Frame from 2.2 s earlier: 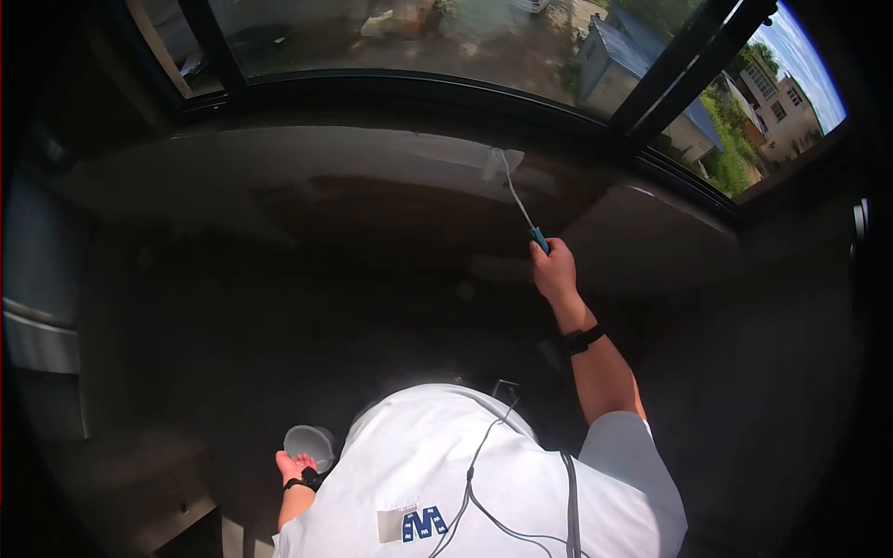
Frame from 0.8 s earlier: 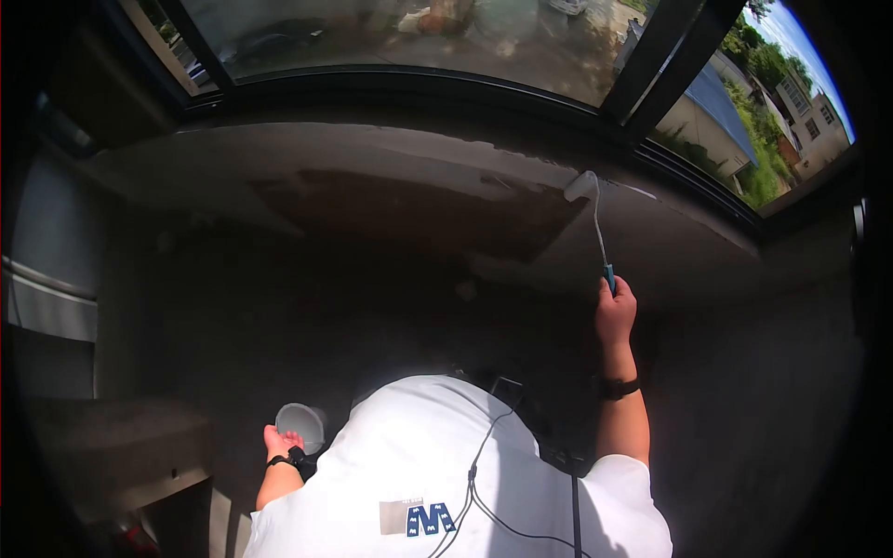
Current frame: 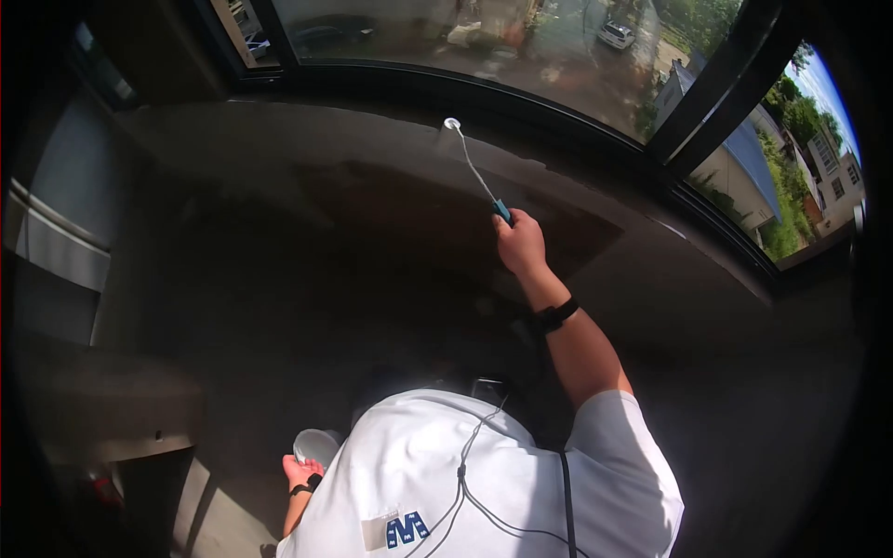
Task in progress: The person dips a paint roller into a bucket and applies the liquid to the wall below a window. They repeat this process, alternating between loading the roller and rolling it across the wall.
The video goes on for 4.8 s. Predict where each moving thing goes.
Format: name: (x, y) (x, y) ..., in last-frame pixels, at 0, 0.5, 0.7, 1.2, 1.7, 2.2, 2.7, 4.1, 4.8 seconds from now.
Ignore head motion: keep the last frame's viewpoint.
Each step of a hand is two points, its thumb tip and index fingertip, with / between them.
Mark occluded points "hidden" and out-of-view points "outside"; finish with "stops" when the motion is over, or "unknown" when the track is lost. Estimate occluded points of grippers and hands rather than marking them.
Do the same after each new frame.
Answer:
small paint roller with teal handle: (476, 172) (536, 200) (579, 227) (670, 281) (645, 254) (526, 191) (438, 178) (523, 223) (639, 281)
small white plastic paint bucket: (317, 449) (328, 459) (316, 444) (313, 382) (314, 387) (302, 415) (296, 439) (325, 468) (347, 445)
left hand: (291, 454)/(299, 460) (303, 459)/(310, 465) (288, 450)/(293, 457) (287, 374)/(292, 383) (285, 375)/(289, 383) (273, 409)/(280, 418) (265, 439)/(274, 447) (290, 473)/(302, 478) (316, 449)/(326, 455)
right hand: (497, 218)/(503, 220) (557, 246)/(559, 246) (596, 274)/(601, 273) (669, 327)/(667, 326) (652, 305)/(649, 307) (554, 242)/(556, 241) (456, 216)/(464, 221) (536, 256)/(537, 268) (642, 317)/(639, 327)

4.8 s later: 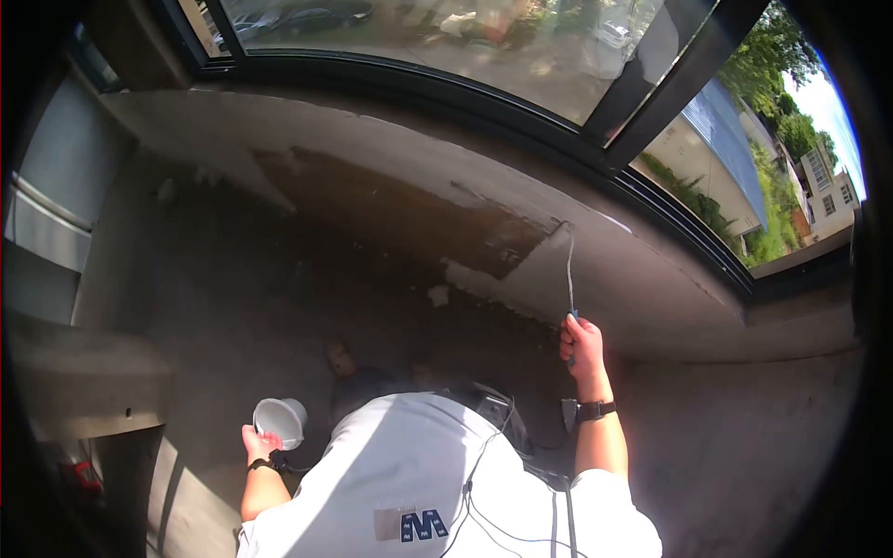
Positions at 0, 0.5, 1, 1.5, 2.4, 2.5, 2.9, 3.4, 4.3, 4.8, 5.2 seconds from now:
small paint roller with teal handle: (569, 276) (445, 213) (380, 179) (484, 222) (474, 234) (443, 224) (366, 200) (428, 221) (544, 277) (431, 228) (372, 261)
small white plastic paint bucket: (279, 423) (271, 436) (263, 460) (272, 438) (269, 428) (264, 438) (253, 469) (263, 448) (271, 406) (254, 425) (244, 390)
left hand: (250, 424)/(260, 431) (238, 437)/(251, 445) (229, 459)/(243, 463) (241, 438)/(252, 445) (236, 429)/(249, 436) (233, 439)/(247, 445) (227, 474)/(239, 475) (230, 446)/(245, 451) (239, 402)/(250, 406) (223, 421)/(233, 427) (227, 386)/(235, 393)
right hand: (571, 317)/(568, 327) (458, 247)/(460, 260) (393, 213)/(401, 227) (496, 262)/(495, 278) (485, 267)/(489, 283) (455, 253)/(460, 268) (377, 220)/(383, 231) (440, 250)/(445, 266) (547, 309)/(545, 324) (441, 248)/(446, 263) (396, 284)/(402, 292)

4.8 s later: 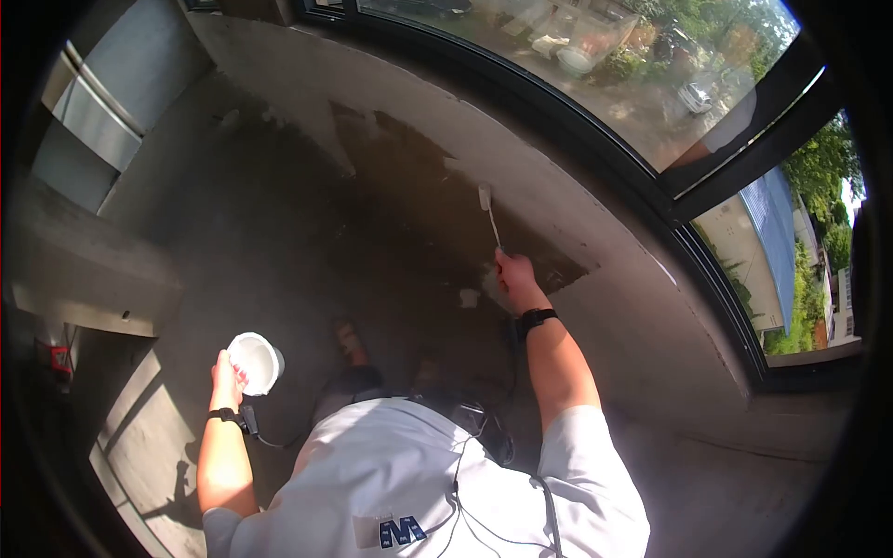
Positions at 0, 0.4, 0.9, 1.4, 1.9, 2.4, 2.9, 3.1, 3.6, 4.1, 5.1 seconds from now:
small paint roller with teal handle: (494, 226) (430, 239) (309, 273) (332, 276) (343, 285) (355, 291) (360, 295) (358, 293) (374, 291) (371, 281) (370, 273)
small white plastic paint bucket: (254, 364) (258, 327) (289, 263) (299, 256) (318, 265) (332, 272) (332, 271) (331, 268) (329, 261) (328, 255) (316, 261)
left hand: (224, 350)/(232, 359) (242, 317)/(247, 326) (284, 262)/(291, 270) (309, 268)/(311, 265) (331, 284)/(333, 277) (340, 300)/(344, 289) (343, 302)/(345, 290) (343, 297)/(345, 284) (338, 272)/(341, 267) (334, 263)/(336, 259) (323, 258)/(327, 257)
right hand: (498, 249)/(499, 264) (447, 269)/(450, 278) (328, 284)/(339, 300) (332, 269)/(328, 279) (346, 283)/(343, 288) (363, 291)/(356, 300) (367, 295)/(358, 305) (366, 295)/(361, 303) (383, 320)/(390, 334) (385, 321)/(391, 334) (396, 313)/(398, 323)

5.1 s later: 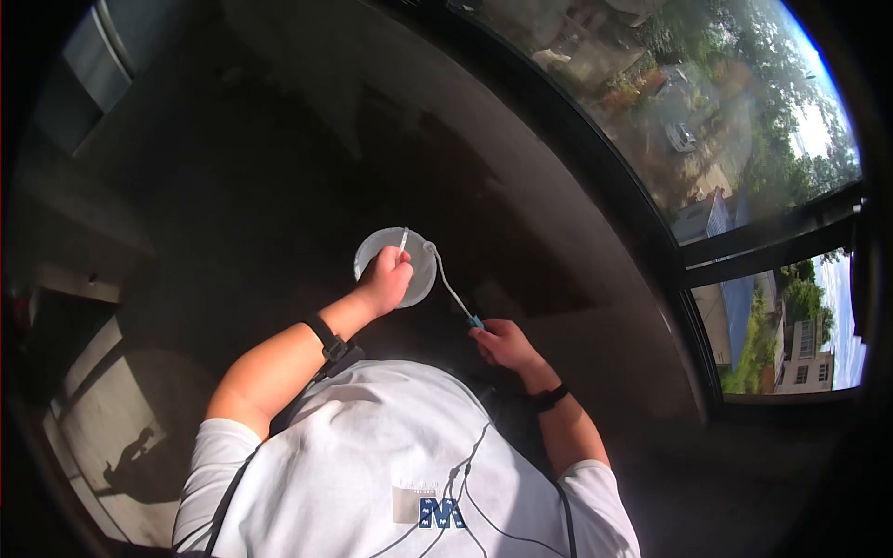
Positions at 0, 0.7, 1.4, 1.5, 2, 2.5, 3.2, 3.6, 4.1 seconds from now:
small paint roller with teal handle: (449, 287) (500, 246) (593, 329) (595, 336) (575, 320) (526, 262) (487, 210) (540, 254) (606, 322)
small white plastic paint bucket: (395, 266) (358, 253) (260, 307) (256, 323) (250, 386) (240, 414) (226, 398) (244, 374) (269, 339)
left hand: (407, 266)/(406, 264) (357, 248)/(358, 251) (243, 288)/(249, 297) (232, 299)/(238, 309) (215, 378)/(220, 383) (204, 412)/(210, 415) (200, 399)/(204, 403) (215, 367)/(221, 373) (240, 331)/(244, 338)
right hand: (476, 332)/(475, 340) (510, 290)/(502, 300) (582, 361)/(576, 364) (584, 366)/(578, 370) (566, 349)/(567, 355) (522, 288)/(525, 295) (485, 233)/(492, 240) (539, 282)/(545, 292) (604, 356)/(604, 362)

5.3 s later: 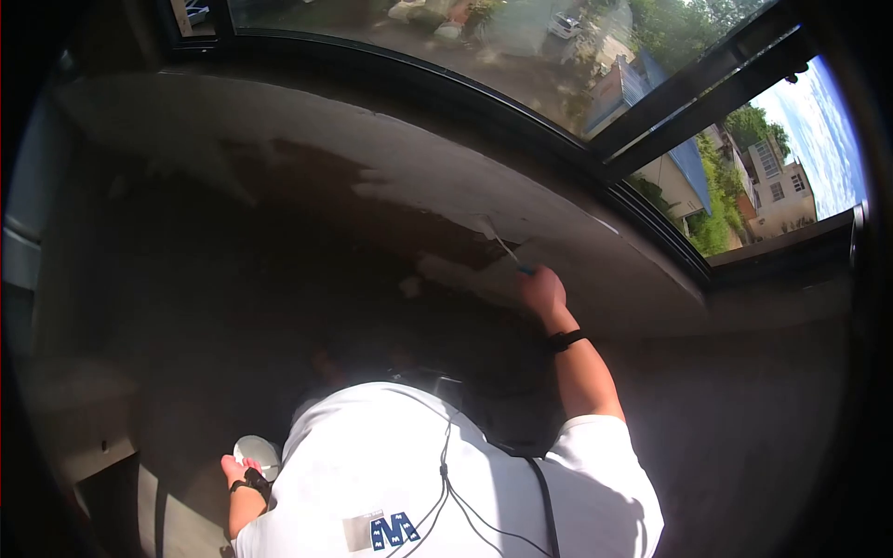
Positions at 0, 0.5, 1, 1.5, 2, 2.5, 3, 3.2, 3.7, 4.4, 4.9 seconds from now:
small paint roller with teal handle: (504, 246) (541, 267) (541, 261) (539, 264) (546, 265) (513, 263) (518, 267) (542, 267) (567, 259) (495, 261) (498, 265)
small white plastic paint bucket: (257, 458) (241, 407) (243, 413) (253, 439) (248, 422) (263, 458) (269, 465) (260, 441) (246, 379) (276, 481) (292, 501)
left hand: (231, 456)/(237, 460) (219, 412)/(229, 415) (219, 413)/(229, 416) (226, 432)/(236, 437) (222, 424)/(233, 427) (237, 464)/(245, 464) (237, 468)/(246, 473) (232, 440)/(239, 446) (220, 389)/(228, 394) (247, 488)/(255, 489) (262, 510)/(271, 515)
right hand: (523, 274)/(534, 278) (553, 300)/(560, 308) (553, 291)/(560, 305) (546, 292)/(554, 304) (552, 286)/(542, 297) (520, 273)/(518, 277) (526, 277)/(527, 282) (545, 281)/(541, 287) (574, 280)/(568, 288) (499, 268)/(499, 273) (501, 270)/(501, 276)

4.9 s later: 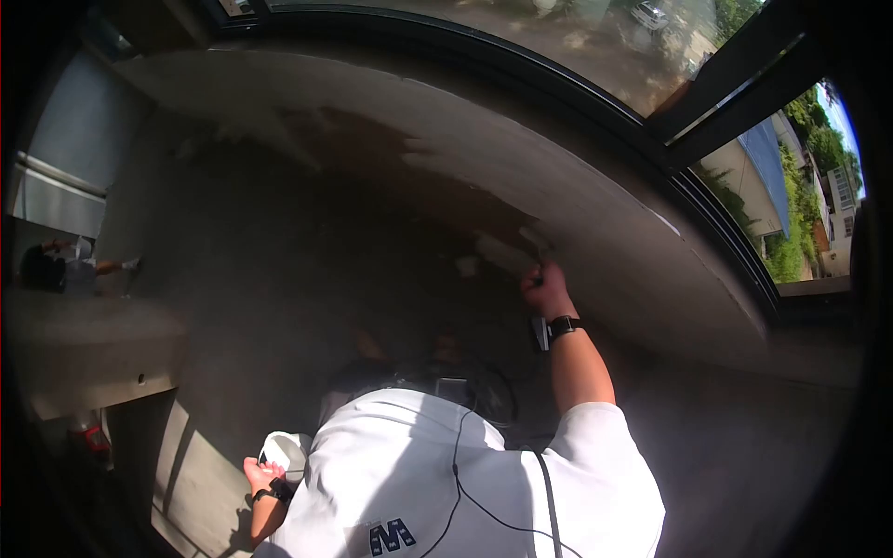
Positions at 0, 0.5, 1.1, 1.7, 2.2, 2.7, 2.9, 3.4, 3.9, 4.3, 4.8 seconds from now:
small paint roller with teal handle: (539, 252) (559, 246) (523, 245) (521, 240) (515, 246) (538, 238) (533, 232) (515, 225) (501, 227) (507, 224) (519, 219)
small white plastic paint bucket: (285, 455) (267, 391) (267, 415) (284, 463) (274, 420) (276, 391) (274, 391) (274, 405) (289, 438) (284, 427) (267, 382)
left hand: (253, 456)/(261, 463) (247, 395)/(255, 400) (248, 421)/(260, 422) (262, 466)/(272, 466) (253, 424)/(260, 424) (253, 392)/(257, 398) (250, 387)/(256, 393) (249, 411)/(256, 416) (279, 457)/(274, 454) (269, 437)/(266, 435) (245, 389)/(252, 394)
right hand: (541, 259)/(539, 266) (562, 262)/(552, 268) (532, 245)/(532, 250) (526, 241)/(526, 246) (528, 241)/(531, 244) (538, 258)/(526, 266) (530, 252)/(520, 260) (521, 232)/(515, 235) (504, 228)/(503, 231) (512, 232)/(507, 236) (525, 236)/(516, 242)

